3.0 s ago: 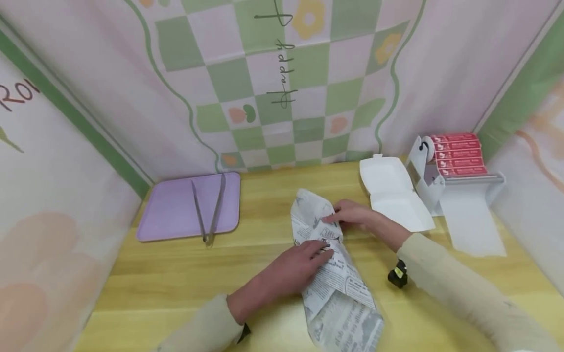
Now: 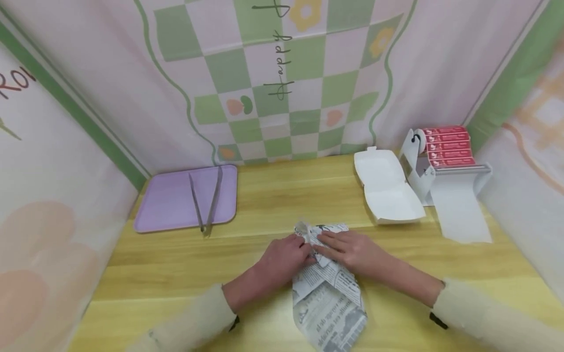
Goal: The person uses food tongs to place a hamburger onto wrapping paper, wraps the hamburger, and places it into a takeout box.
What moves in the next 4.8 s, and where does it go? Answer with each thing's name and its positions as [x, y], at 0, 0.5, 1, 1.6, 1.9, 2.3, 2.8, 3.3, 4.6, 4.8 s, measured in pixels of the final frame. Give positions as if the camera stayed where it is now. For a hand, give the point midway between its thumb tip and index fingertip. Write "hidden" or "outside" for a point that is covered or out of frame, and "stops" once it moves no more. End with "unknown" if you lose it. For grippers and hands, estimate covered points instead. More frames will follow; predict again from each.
left hand: [322, 256] [316, 228] [309, 232] [304, 240] [338, 259] [344, 263] [341, 263] [340, 261] [322, 282] [321, 281]
right hand: [334, 248] [337, 253] [338, 255] [337, 254] [354, 244] [352, 228] [348, 229] [355, 254] [344, 264] [344, 265]

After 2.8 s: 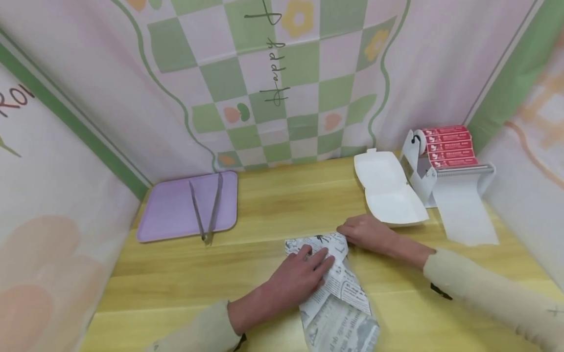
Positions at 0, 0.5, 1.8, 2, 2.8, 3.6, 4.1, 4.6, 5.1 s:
hamburger in newspaper-print wrapping paper: [330, 277] [331, 278] [321, 277] [320, 278] [317, 269] [317, 251] [315, 253] [311, 250] [308, 250]
left hand: [341, 268] [340, 266] [323, 287] [322, 287] [314, 287] [307, 269] [304, 262] [297, 260] [296, 273]
right hand: [349, 233] [355, 259] [345, 269] [344, 270] [347, 273] [354, 260] [347, 255] stops

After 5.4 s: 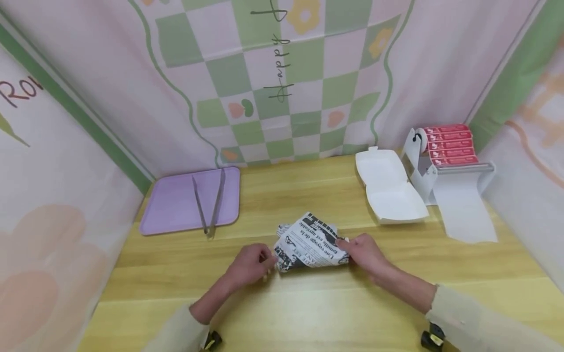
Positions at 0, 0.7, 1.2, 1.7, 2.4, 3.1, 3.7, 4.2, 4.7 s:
hamburger in newspaper-print wrapping paper: [311, 243] [317, 243] [310, 246] [304, 240] [305, 236] [305, 236] [303, 229] stops
white backing strip of sticker roll: [464, 207] [464, 207] [464, 207] [464, 207] [464, 207] [464, 207] [464, 207] [469, 211] [476, 216]
left hand: [288, 262] [328, 237] [326, 240] [331, 243] [335, 241] [333, 238] [320, 237] stops
right hand: [352, 252] [351, 263] [370, 235] [339, 238] [339, 238] [340, 244] [435, 194] [498, 206] [504, 217]

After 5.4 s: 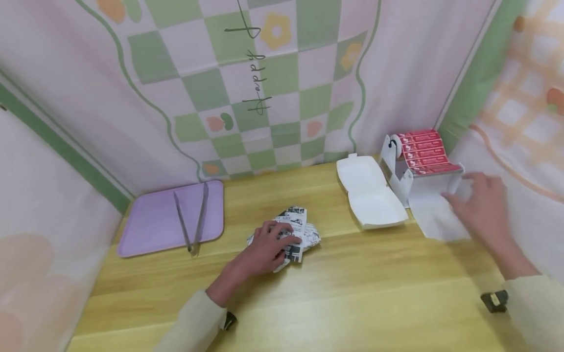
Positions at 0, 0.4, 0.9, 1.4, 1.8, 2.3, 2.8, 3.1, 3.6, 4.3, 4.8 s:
hamburger in newspaper-print wrapping paper: [289, 237] [289, 237] [288, 237] [289, 236] [285, 236] [279, 237] stops
red sealing sticker: hidden [425, 170] [423, 167] [380, 191] [341, 211] [300, 221] [296, 238] [300, 236] [309, 218] [305, 215] [306, 222]
left hand: [304, 246] [305, 246] [305, 246] [305, 245] [306, 239] [302, 234] stops
right hand: [462, 186] [430, 178] [442, 166] unknown

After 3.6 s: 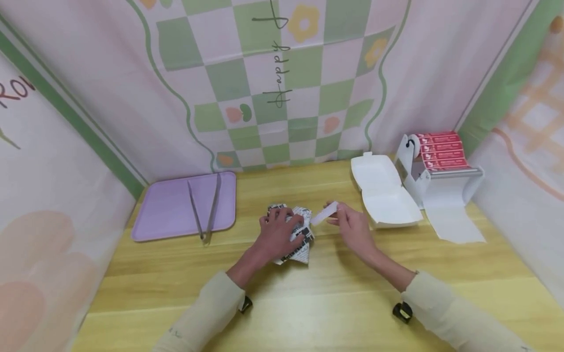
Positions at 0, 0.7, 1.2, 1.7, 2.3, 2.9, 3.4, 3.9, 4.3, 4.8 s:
red sealing sticker: [324, 213] [320, 210] [321, 217] [312, 227] [309, 238] [308, 241] [306, 241] [305, 240] [296, 246] [293, 250]
left hand: [315, 228] [315, 228] [315, 228] [314, 228] [315, 228] [315, 227] [314, 227] [315, 230] [295, 224] [294, 231]
right hand: [345, 204] [335, 207] [334, 214] [326, 223] [319, 234] [318, 229] [320, 239] [332, 273] [321, 212] [312, 226]

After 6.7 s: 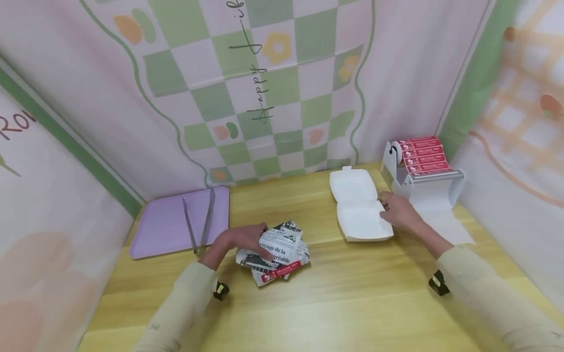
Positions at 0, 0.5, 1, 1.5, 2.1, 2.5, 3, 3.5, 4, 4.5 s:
hamburger in newspaper-print wrapping paper: [277, 253] [266, 255] [275, 247] [300, 251] [302, 251] [301, 252] [305, 253] [301, 253] [299, 254] [292, 263]
white clamshell takeout box: [360, 204] [337, 219] [307, 234] [299, 233] [297, 229] [297, 229] [297, 229] [296, 230] [299, 235] [297, 249]
red sealing sticker: [281, 272] [275, 273] [283, 267] [304, 272] [304, 269] [305, 273] [308, 271] [310, 271] [307, 273] [296, 273]
left hand: [283, 246] [278, 255] [286, 238] [310, 241] [315, 240] [316, 245] [316, 245] [320, 256] [313, 263] [308, 295]
right hand: [393, 206] [368, 218] [338, 233] [339, 234] [322, 239] [319, 250] [320, 203] [307, 192] [305, 219] [305, 246]

